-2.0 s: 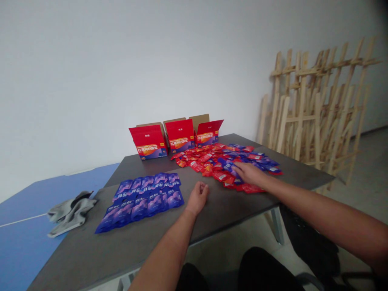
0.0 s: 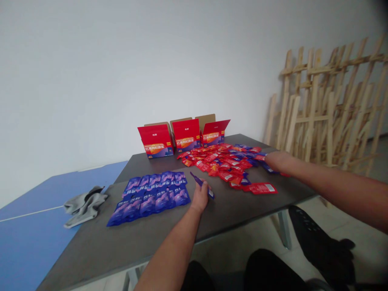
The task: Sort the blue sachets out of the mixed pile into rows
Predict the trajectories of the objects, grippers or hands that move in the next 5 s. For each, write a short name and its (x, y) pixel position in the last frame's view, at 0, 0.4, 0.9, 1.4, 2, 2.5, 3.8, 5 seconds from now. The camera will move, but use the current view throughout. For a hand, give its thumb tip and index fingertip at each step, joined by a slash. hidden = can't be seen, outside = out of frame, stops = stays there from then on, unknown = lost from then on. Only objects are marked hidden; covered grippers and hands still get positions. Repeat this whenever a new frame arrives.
blue sachet: (202, 184) (202, 184) (201, 184) (201, 185) (195, 191) stops
blue sachet: (262, 160) (227, 155) (205, 163) (206, 164) (207, 163) (205, 164) hidden (185, 174)
blue sachet: (270, 167) (236, 158) (212, 168) stops
left hand: (205, 181)/(205, 182) (204, 181)/(205, 182) (201, 180)/(205, 182) (198, 175)/(199, 181) unknown
right hand: (264, 160)/(268, 161) (237, 163)/(233, 159) (210, 172)/(209, 166) (210, 174)/(211, 169) (210, 173)/(211, 168) (209, 174)/(210, 168) (210, 171)/(211, 168) (210, 171)/(210, 168)

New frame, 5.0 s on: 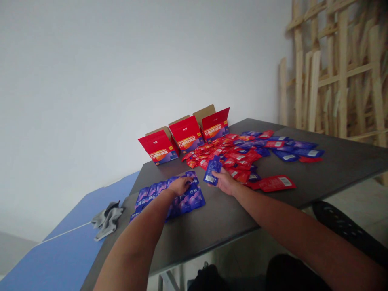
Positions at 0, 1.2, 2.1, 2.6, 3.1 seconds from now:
blue sachet: (213, 171) (212, 171) (182, 183) (183, 192) (184, 201)
left hand: (189, 186)/(194, 183) (185, 182)/(190, 181) (181, 179)/(186, 181) unknown
right hand: (211, 172)/(212, 169) (210, 173)/(211, 169) (209, 175)/(206, 177) (209, 178)/(206, 179) (210, 181)/(206, 180)

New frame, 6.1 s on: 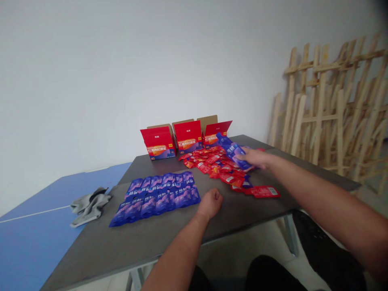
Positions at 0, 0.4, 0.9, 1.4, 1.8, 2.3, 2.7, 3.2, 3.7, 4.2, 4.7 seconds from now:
bunch of blue sachets: (234, 153) (211, 167) (208, 166) (205, 177) (209, 173) (207, 176) stops
blue sachet: hidden hidden hidden (197, 161) (177, 160) (172, 176) (171, 179) stops
left hand: (219, 197)/(217, 200) (219, 198)/(217, 201) (203, 171)/(202, 176) (198, 160)/(194, 163) (173, 160)/(175, 161) (173, 183)/(171, 181) (172, 185)/(172, 183) (173, 184)/(175, 178) (174, 184)/(174, 178) (175, 182)/(173, 180) (203, 172)/(199, 175)
right hand: (230, 156)/(231, 154) (209, 170)/(209, 169) (208, 175)/(206, 174) (208, 181)/(205, 177) (209, 176)/(208, 173) (207, 178)/(206, 175) stops

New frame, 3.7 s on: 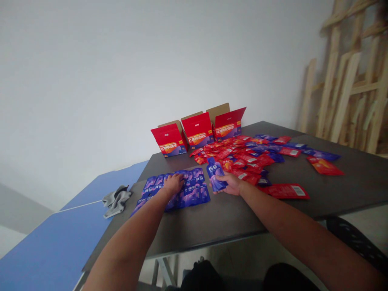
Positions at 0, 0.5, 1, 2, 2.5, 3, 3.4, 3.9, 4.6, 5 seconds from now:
bunch of blue sachets: (216, 175) (216, 176) (217, 175) (219, 173) (218, 174) (213, 175) (216, 185) (206, 173) (197, 174) (198, 175)
left hand: (184, 181)/(184, 175) (185, 179)/(183, 177) (211, 170)/(208, 172) (181, 190)/(176, 193) (179, 194)/(175, 199) (202, 180)/(206, 173) (211, 183)/(216, 175) (206, 177)/(200, 169) (198, 173)/(184, 173) (199, 170)/(190, 170)

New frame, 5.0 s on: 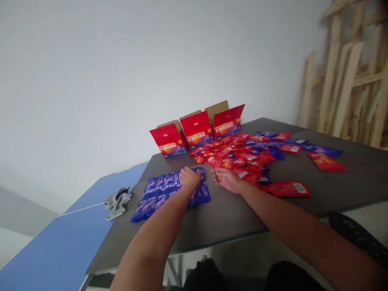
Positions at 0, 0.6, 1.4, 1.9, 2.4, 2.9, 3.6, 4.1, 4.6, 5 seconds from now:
bunch of blue sachets: hidden hidden hidden (267, 167) (292, 158) (228, 172) (215, 171) (213, 169) (220, 170) (220, 171)
left hand: (198, 170)/(189, 170) (227, 185)/(226, 186) (229, 187)/(227, 187) (229, 186)/(227, 187) (230, 186)/(228, 187) (224, 177)/(226, 176) (212, 177)/(211, 173) (220, 177)/(205, 170) (176, 195)/(166, 197) unknown
right hand: (216, 175)/(213, 172) (218, 173)/(216, 173) (261, 188)/(256, 169) (270, 177)/(257, 166) (304, 154)/(291, 151) (238, 175)/(235, 168) (222, 169)/(222, 164) (221, 173)/(220, 169) stops

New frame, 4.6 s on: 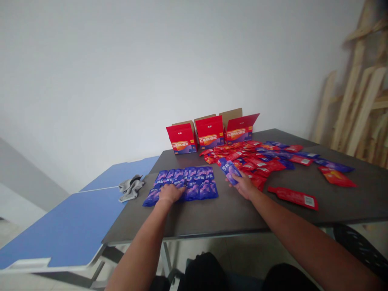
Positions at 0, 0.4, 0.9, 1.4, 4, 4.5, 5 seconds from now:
bunch of blue sachets: (230, 171) (230, 171) (223, 175) (231, 181) hidden hidden hidden
bunch of blue sachets: hidden hidden hidden hidden (284, 156) (291, 158) (301, 161)

